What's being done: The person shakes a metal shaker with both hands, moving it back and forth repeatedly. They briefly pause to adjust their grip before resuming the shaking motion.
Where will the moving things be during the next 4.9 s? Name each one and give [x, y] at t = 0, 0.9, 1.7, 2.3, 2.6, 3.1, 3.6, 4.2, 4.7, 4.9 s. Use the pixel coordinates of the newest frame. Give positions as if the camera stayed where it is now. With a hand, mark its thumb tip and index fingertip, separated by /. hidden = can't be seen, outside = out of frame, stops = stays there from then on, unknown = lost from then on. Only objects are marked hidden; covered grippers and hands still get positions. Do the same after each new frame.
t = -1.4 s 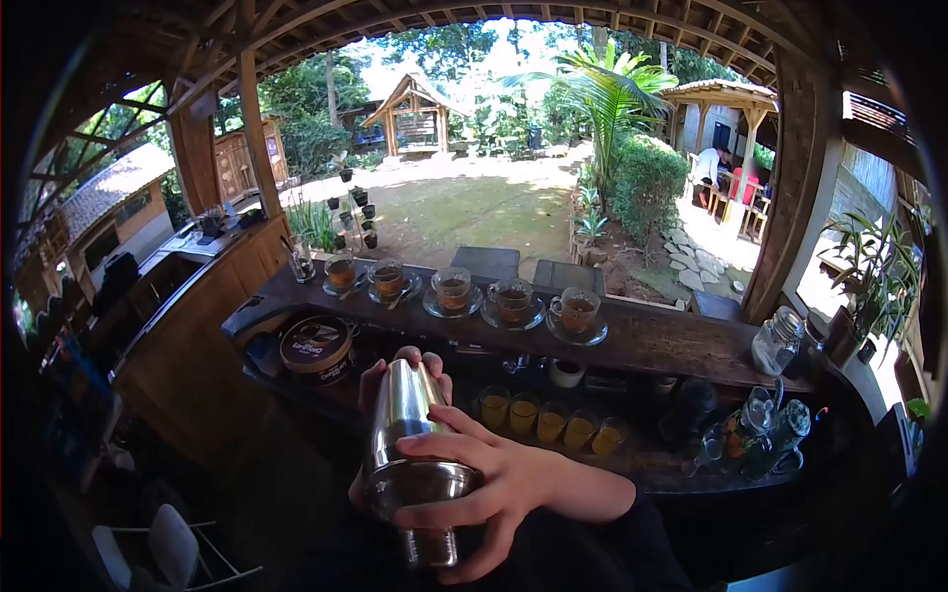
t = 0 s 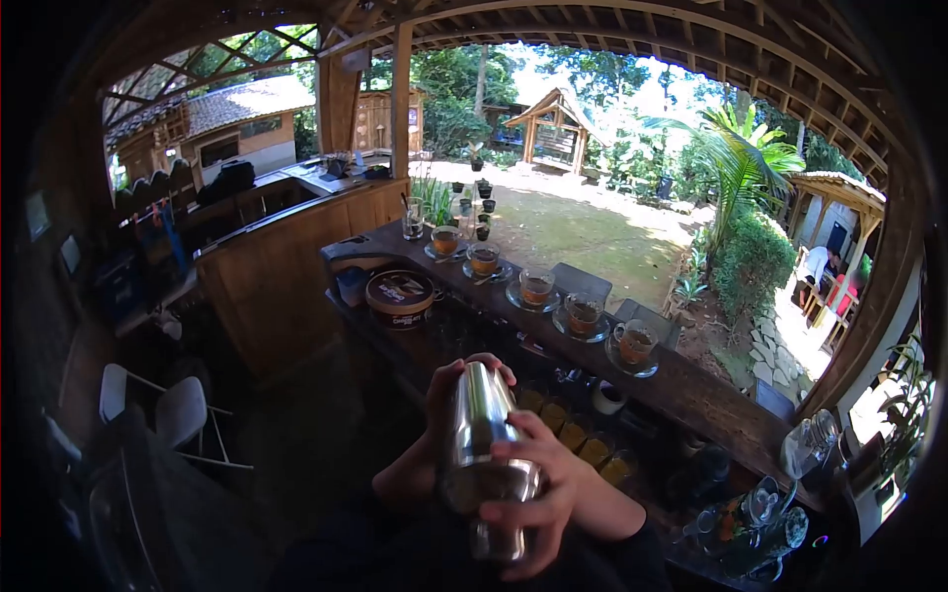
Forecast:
stainless steel cocktail shaker: [487, 451] [434, 408] [715, 492] outside outside hidden hidden outside [698, 544] [655, 562]
left hand: [455, 361]/[495, 365] [468, 331]/[495, 335] [668, 421]/[698, 448] [778, 524]/[802, 555] [779, 522]/[791, 556] [811, 539]/[821, 553] [802, 560]/[816, 586] [764, 498]/[772, 535] [713, 457]/[723, 504] [693, 441]/[713, 484]
right hand: [488, 520]/[490, 502] [424, 462]/[385, 476] [657, 510]/[754, 537] unknown

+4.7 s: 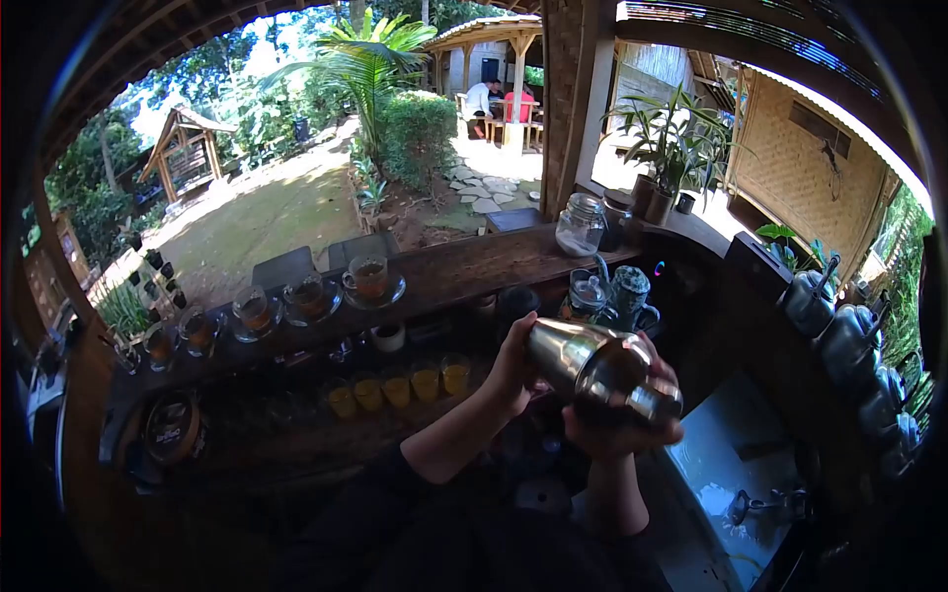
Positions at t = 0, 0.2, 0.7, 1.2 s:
stainless steel cocktail shaker: [598, 370] [593, 415] [591, 437] [700, 395]
left hand: [531, 306]/[574, 326] [508, 313]/[554, 323] [512, 322]/[555, 310] [631, 313]/[654, 311]
right hand: [568, 423]/[679, 436] [546, 488]/[683, 494] [560, 523]/[678, 494] [715, 456]/[769, 435]

